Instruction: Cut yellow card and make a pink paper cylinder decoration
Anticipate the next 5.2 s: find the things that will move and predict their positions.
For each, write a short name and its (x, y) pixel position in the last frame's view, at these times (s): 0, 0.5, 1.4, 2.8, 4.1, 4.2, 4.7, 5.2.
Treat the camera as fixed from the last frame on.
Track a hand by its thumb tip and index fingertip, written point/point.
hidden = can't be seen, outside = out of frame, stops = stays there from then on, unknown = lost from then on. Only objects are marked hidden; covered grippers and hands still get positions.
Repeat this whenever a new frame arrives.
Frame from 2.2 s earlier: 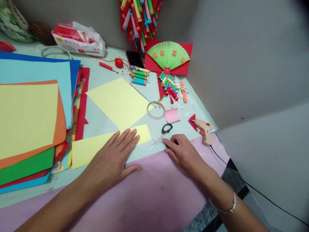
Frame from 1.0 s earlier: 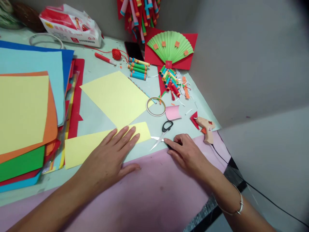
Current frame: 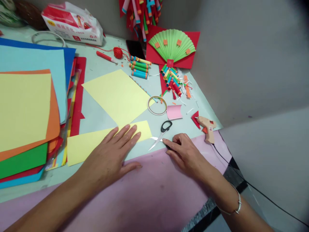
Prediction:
black-handled scissors: (161, 138) (159, 140) (154, 141) (150, 140) (147, 145) (147, 144) (144, 144) (142, 148)
right hand: (172, 151)/(163, 141) (169, 153)/(160, 142) (165, 155)/(155, 144) (161, 155)/(153, 144) (156, 162)/(150, 147) (155, 161)/(149, 147) (155, 161)/(148, 148) (153, 163)/(145, 150)

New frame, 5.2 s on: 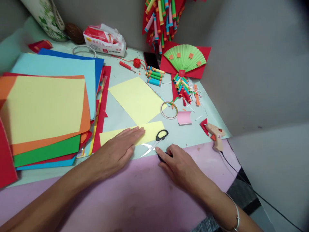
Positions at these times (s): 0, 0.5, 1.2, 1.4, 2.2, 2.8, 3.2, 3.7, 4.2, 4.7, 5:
black-handled scissors: (154, 147) (152, 149) (151, 148) (150, 148) (144, 150) (135, 153) (129, 155) (124, 170) (119, 187) stops
left hand: (134, 146)/(144, 132) (143, 151)/(145, 132) (149, 153)/(149, 131) unknown
right hand: (163, 162)/(156, 149) (162, 163)/(154, 150) (160, 162)/(153, 149) (159, 163)/(152, 150) (154, 166)/(146, 152) (145, 171)/(138, 156) (140, 172)/(133, 158) (135, 184)/(128, 173) (158, 140)/(157, 128) (151, 134)/(152, 124) (147, 137)/(150, 126)

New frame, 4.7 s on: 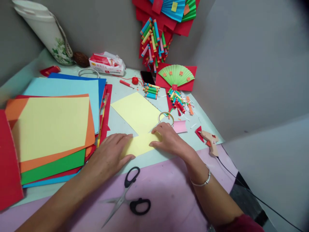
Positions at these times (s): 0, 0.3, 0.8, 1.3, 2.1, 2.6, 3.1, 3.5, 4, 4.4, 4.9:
yellow card strip: (139, 145) (138, 145) (132, 152) (130, 149) (128, 144) (125, 143) (122, 141) (118, 159) (105, 160) (126, 178) (132, 162)
pink paper piece with blue edges: (180, 127) (180, 127) (180, 127) (180, 127) (180, 127) (178, 125) (173, 118) (135, 147) (124, 156) (119, 163) (125, 155)
left hand: (134, 153)/(133, 137) (132, 154)/(130, 135) (128, 150)/(130, 137) (126, 141)/(126, 130) (112, 138)/(113, 138) unknown
right hand: (152, 144)/(152, 134) (148, 147)/(150, 136) (143, 147)/(145, 138) (142, 140)/(143, 140) (145, 134)/(144, 138) (179, 119)/(172, 113) (177, 117)/(177, 116) (143, 147)/(139, 155) (136, 164)/(132, 174) (135, 165)/(123, 179) (129, 152)/(131, 148)

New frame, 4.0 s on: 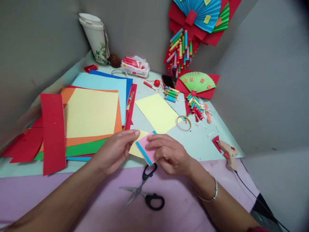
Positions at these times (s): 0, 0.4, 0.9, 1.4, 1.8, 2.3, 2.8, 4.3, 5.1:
yellow card strip: (138, 146) (156, 165) (159, 152) (162, 155) stops
pink paper piece with blue edges: (148, 148) (143, 152) (148, 147) (151, 150) (153, 151) (153, 149) (153, 149) (153, 149) (150, 150)
left hand: (141, 132)/(139, 137) (146, 140)/(144, 147) (148, 139)/(151, 144) (151, 149)/(155, 146) (152, 153)/(156, 147) (151, 152)/(152, 148) (151, 152)/(151, 149) (154, 154)/(148, 152) (154, 153)/(149, 155)
right hand: (159, 156)/(158, 164) (160, 157)/(150, 166) (152, 145)/(155, 141) (153, 147)/(155, 143) (153, 146)/(156, 144) (154, 146)/(156, 143) (154, 145)/(156, 143) (155, 142)/(156, 143) (157, 146)/(157, 146)

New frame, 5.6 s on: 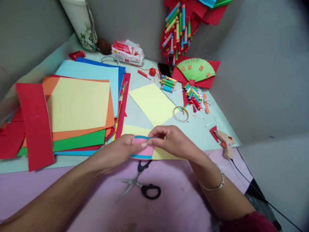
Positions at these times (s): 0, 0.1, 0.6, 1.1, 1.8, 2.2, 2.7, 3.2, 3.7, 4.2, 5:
yellow card strip: (157, 151) (157, 151) (154, 147) (156, 146) (157, 144) (157, 145) (155, 145) (155, 146) (155, 147) (154, 147) (154, 144)
pink paper piece with blue edges: (143, 148) (142, 147) (140, 143) (141, 143) (141, 142) (141, 142) (140, 142) (140, 143) (140, 144) (140, 144) (139, 141)
left hand: (148, 149)/(134, 150) (147, 149)/(133, 149) (148, 141)/(134, 152) (147, 141)/(142, 151) (146, 140)/(130, 152) (148, 140)/(150, 144) (145, 135)/(152, 140) (147, 140)/(150, 143) (146, 140)/(152, 140) (147, 143)/(145, 145) (147, 138)/(152, 137)
right hand: (148, 142)/(149, 142) (149, 142)/(150, 140) (151, 138)/(148, 135) (155, 136)/(153, 137) (155, 131)/(155, 135) (154, 132)/(154, 135) (154, 133)/(152, 135) (154, 133)/(151, 135) (153, 133)/(151, 135) (153, 134)/(150, 136) (155, 129)/(153, 130)

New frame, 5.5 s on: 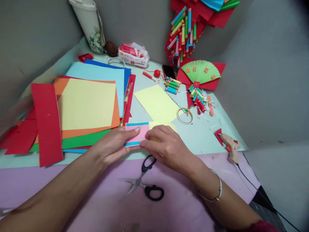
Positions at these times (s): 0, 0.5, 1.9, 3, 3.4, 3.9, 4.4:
black-handled scissors: (139, 182) (139, 182) (139, 182) (138, 182) (139, 185) (139, 192) (145, 190)
pink paper piece with blue edges: (137, 134) (136, 133) (135, 131) (136, 130) (135, 129) stops
left hand: (145, 131)/(145, 131) (142, 130)/(140, 129) (141, 128)/(141, 127) (143, 125)/(145, 127) (141, 125)/(141, 126) (141, 124)/(145, 124) (139, 124)/(143, 124)
right hand: (147, 144)/(142, 147) (143, 148)/(137, 147) (148, 148)/(147, 138) (151, 203)/(145, 190) (148, 209)/(154, 199) (148, 201)/(143, 190) (160, 199)/(148, 190)

